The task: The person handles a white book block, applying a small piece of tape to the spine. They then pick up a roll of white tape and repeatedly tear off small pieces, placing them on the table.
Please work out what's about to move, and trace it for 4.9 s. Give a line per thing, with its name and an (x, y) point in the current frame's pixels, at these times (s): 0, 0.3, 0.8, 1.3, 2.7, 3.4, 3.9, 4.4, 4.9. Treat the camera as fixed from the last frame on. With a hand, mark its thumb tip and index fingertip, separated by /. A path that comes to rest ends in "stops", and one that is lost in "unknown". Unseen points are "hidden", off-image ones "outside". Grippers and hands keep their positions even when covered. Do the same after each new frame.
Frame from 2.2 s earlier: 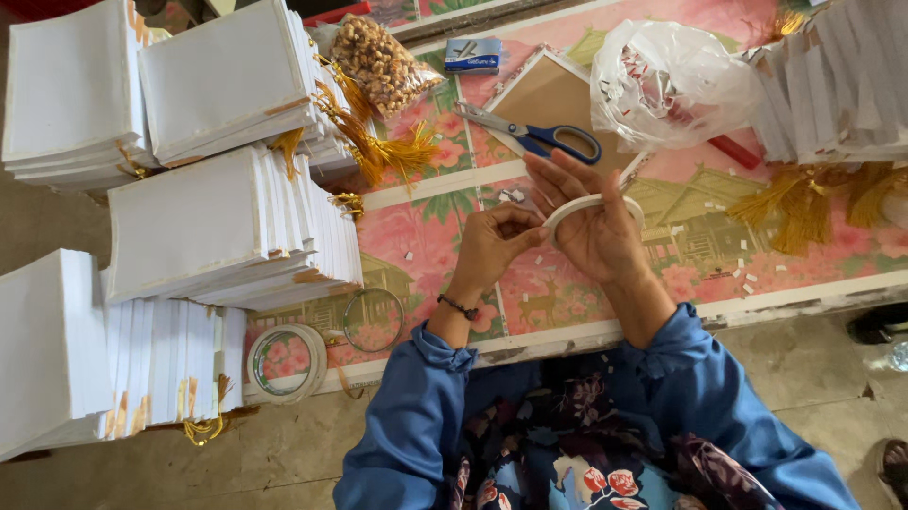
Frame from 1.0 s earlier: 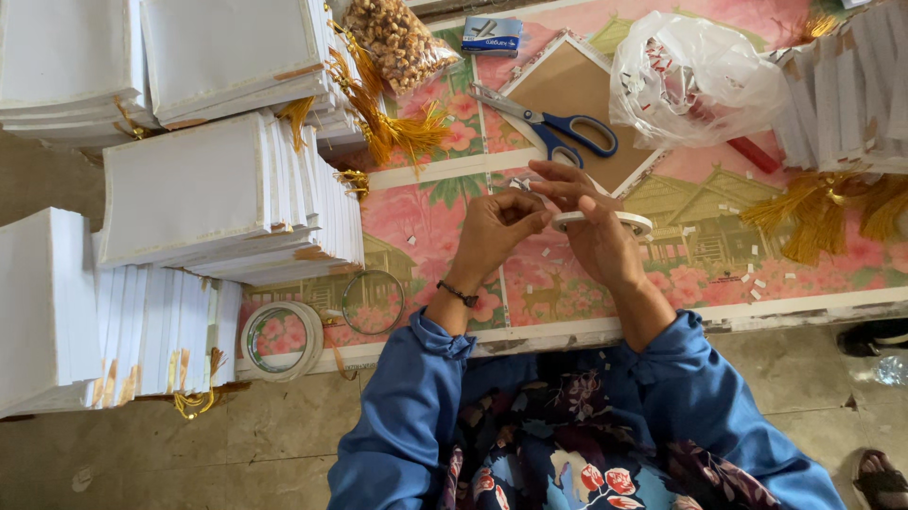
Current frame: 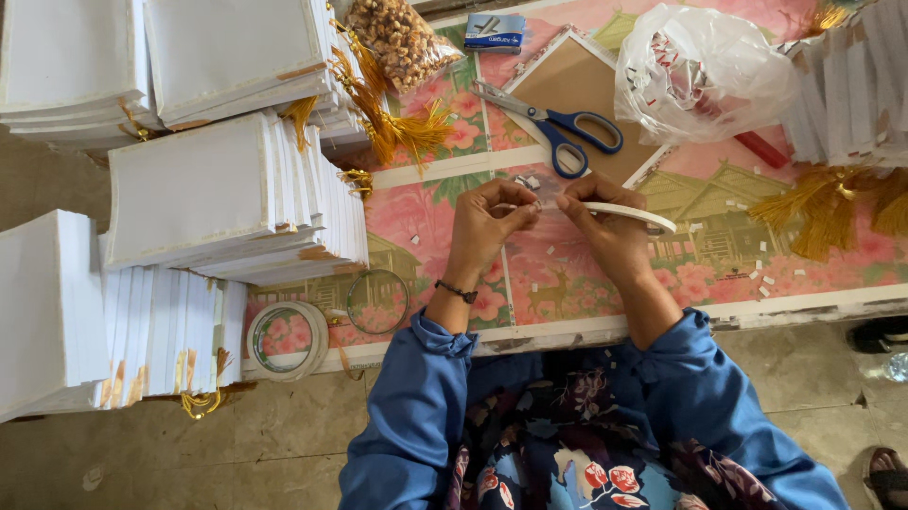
thin white tape roll: (627, 217) (629, 216) (621, 216) (622, 215) (619, 218) (617, 238) (600, 260) (639, 258) (632, 269)
left hand: (537, 209)/(532, 196) (537, 210)/(535, 201) (537, 214)/(536, 203) (539, 215)/(536, 205) (542, 215)/(540, 202) (538, 207)/(530, 196) (528, 196)/(521, 189) (530, 231)/(521, 221) (562, 253)/(548, 245)
right hand: (559, 193)/(568, 201) (557, 193)/(568, 202) (548, 204)/(560, 207) (551, 204)/(562, 206) (547, 206)/(561, 210) (553, 195)/(548, 201) (546, 212)/(547, 217) (565, 233)/(577, 220) (557, 248)/(569, 235)

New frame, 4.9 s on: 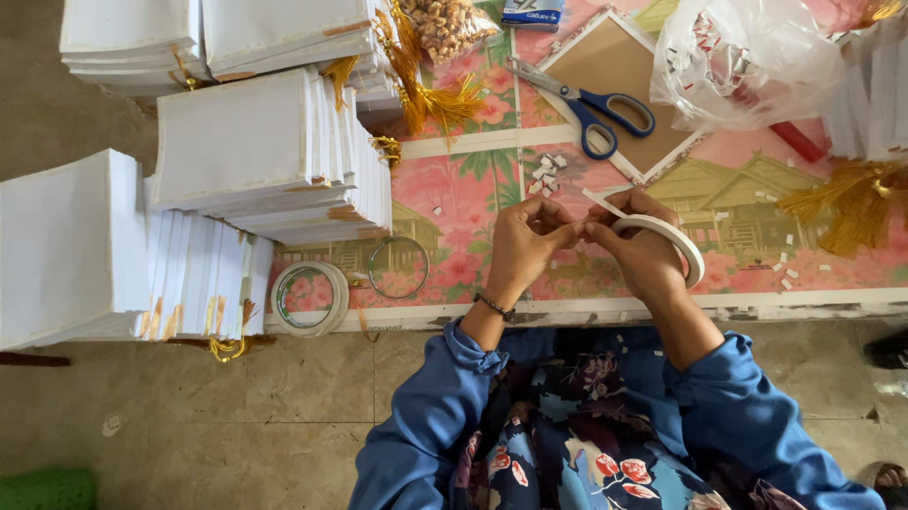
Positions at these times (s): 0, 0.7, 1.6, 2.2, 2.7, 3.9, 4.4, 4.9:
thin white tape roll: (658, 249) (665, 233) (632, 192) (606, 195) (626, 183) (621, 178) (623, 185) (683, 179)
left hand: (589, 230)/(575, 221) (544, 183)/(556, 174) (538, 186)/(540, 173) (537, 185)/(536, 179) (556, 170)/(553, 154) (557, 170)/(555, 160) (560, 173)/(548, 167) (549, 174)/(538, 170)
right hand: (584, 224)/(597, 213) (609, 212)/(607, 199) (584, 173)/(580, 151) (556, 173)/(558, 149) (566, 162)/(570, 143) (560, 159)/(569, 133) (555, 171)/(558, 145) (618, 150)/(630, 126)

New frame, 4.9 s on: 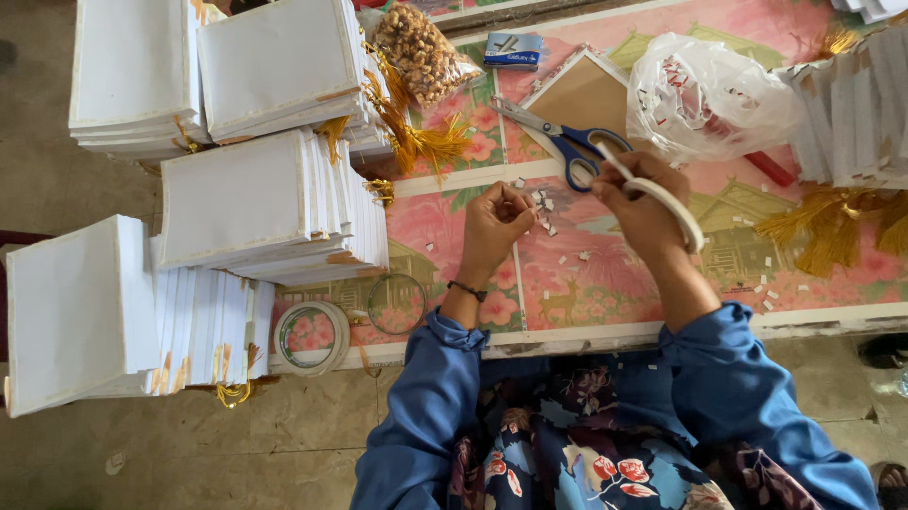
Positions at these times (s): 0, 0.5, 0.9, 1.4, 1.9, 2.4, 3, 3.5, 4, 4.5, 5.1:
thin white tape roll: (663, 213) (659, 230) (629, 232) (615, 231) (612, 232) (599, 264) (649, 232) (569, 231) (588, 218) (621, 222) (589, 234)
left hand: (535, 211)/(524, 208) (527, 201)/(520, 189) (527, 203)/(522, 193) (524, 206)/(527, 197) (534, 213)/(529, 200) (537, 215)/(530, 206) (502, 228)/(502, 224) (506, 248)/(504, 245) (495, 222)/(495, 216) (516, 222)/(510, 212) (479, 211)/(482, 205)
right hand: (599, 186)/(609, 164) (591, 201)/(597, 192) (559, 199)/(559, 214) (548, 199)/(547, 213) (549, 203)/(549, 217) (546, 225)/(548, 231) (587, 212)/(584, 196) (516, 219)/(509, 202) (521, 218)/(517, 195) (545, 217)/(548, 194) (539, 223)/(528, 202)

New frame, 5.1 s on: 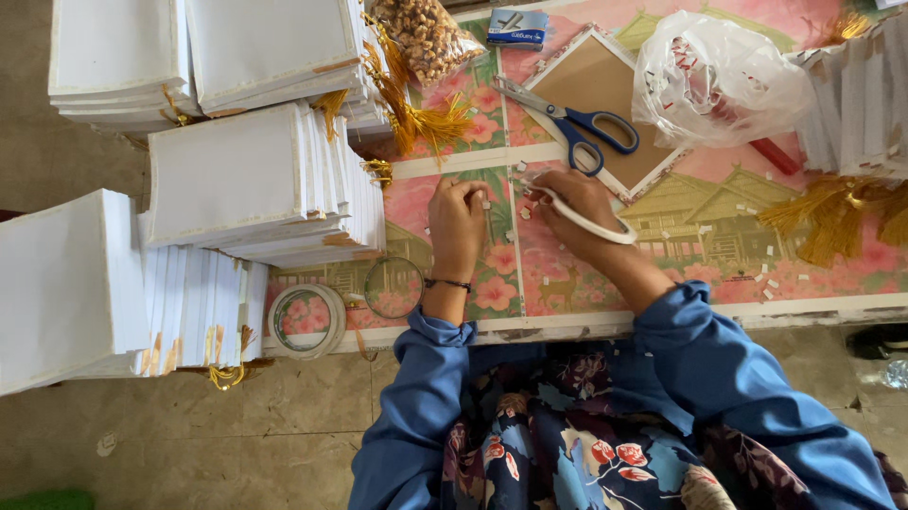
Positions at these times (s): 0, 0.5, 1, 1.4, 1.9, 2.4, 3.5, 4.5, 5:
thin white tape roll: (592, 220) (601, 215) (602, 203) (617, 197) (638, 198) (632, 206) (639, 216) (630, 222) (638, 229)
left hand: (480, 195)/(483, 188) (524, 211)/(525, 208) (532, 194)/(530, 187) (521, 180)/(514, 170) (518, 182)/(513, 172) (536, 187)/(527, 177) (542, 202)/(538, 193) (549, 205)/(543, 194) (548, 211)/(545, 199)
right hand: (541, 208)/(530, 186) (557, 195)/(548, 173) (545, 194)/(543, 166) (561, 181)/(563, 157) (583, 179)/(577, 157) (558, 175)/(555, 178) (563, 188)/(567, 208) (554, 205)/(565, 193) (560, 198)/(563, 212)

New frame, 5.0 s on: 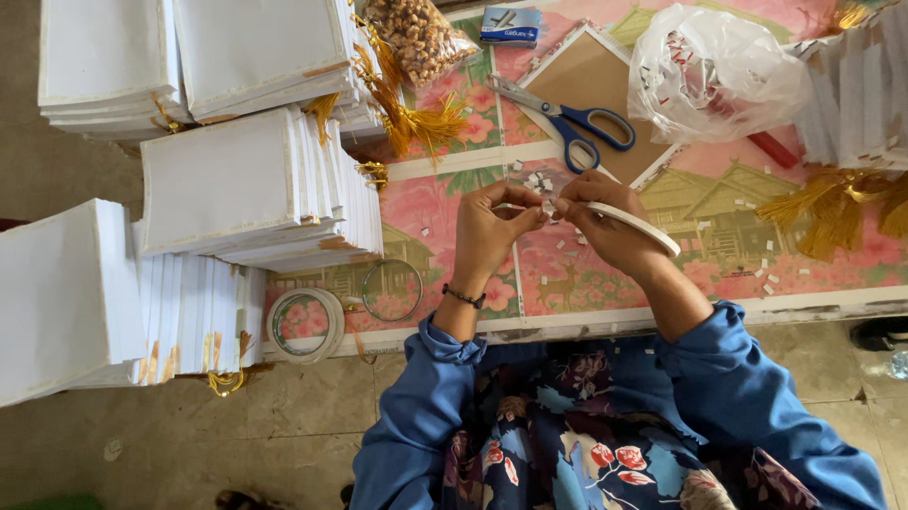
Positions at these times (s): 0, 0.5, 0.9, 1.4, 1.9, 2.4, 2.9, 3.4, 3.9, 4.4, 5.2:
thin white tape roll: (634, 228) (629, 230) (628, 233) (625, 252) (626, 274) (603, 318) (617, 329) (675, 254) (639, 257) (636, 255) (644, 250)
left hand: (543, 211)/(540, 199) (545, 213)/(542, 200) (546, 212)/(541, 199) (545, 208)/(535, 202) (541, 231)/(529, 226) (529, 264)/(521, 261) (463, 234)/(457, 234) (484, 222)/(483, 220) (484, 226)/(482, 222) (480, 226)/(480, 221) (478, 216)/(481, 207)
right hand: (555, 198)/(559, 211) (555, 201)/(558, 211) (552, 201)/(558, 211) (555, 210)/(555, 208) (566, 225)/(576, 189) (550, 278)/(544, 280) (565, 277)/(573, 280) (620, 229)/(617, 207) (586, 230)/(579, 203) (579, 233)/(577, 200) (591, 217)/(596, 192)

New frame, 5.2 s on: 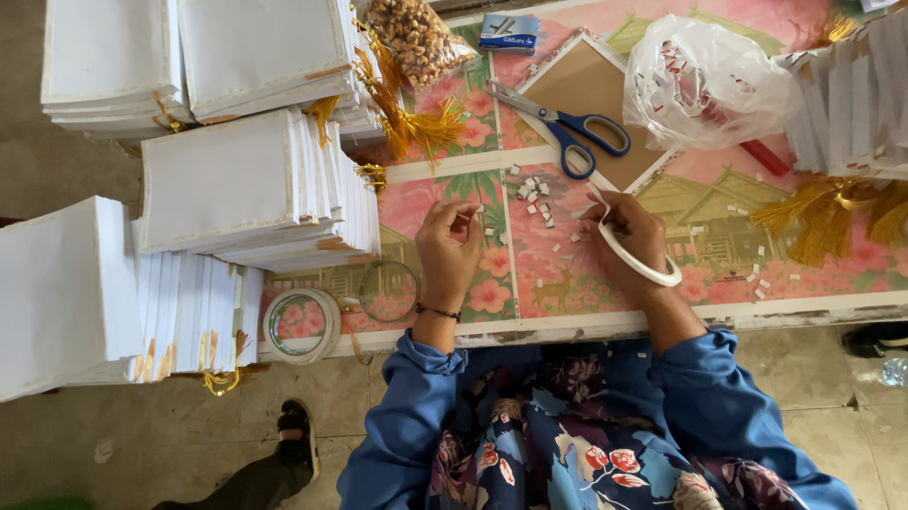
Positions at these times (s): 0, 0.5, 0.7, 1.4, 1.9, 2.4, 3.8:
thin white tape roll: (638, 254) (656, 212) (633, 207) (631, 203) (635, 202) (625, 209) (619, 209)
left hand: (475, 218)/(479, 209) (587, 197)/(580, 183) (568, 181)/(562, 176) (561, 180)/(556, 169) (545, 178)/(541, 169) (542, 175)/(541, 167) (544, 180)/(546, 172)
right hand: (587, 221)/(592, 195) (584, 185)/(600, 164) (566, 177)/(581, 158) (564, 180)/(579, 154) (568, 167)/(568, 170) (559, 174)/(553, 194) (559, 174)/(556, 196)

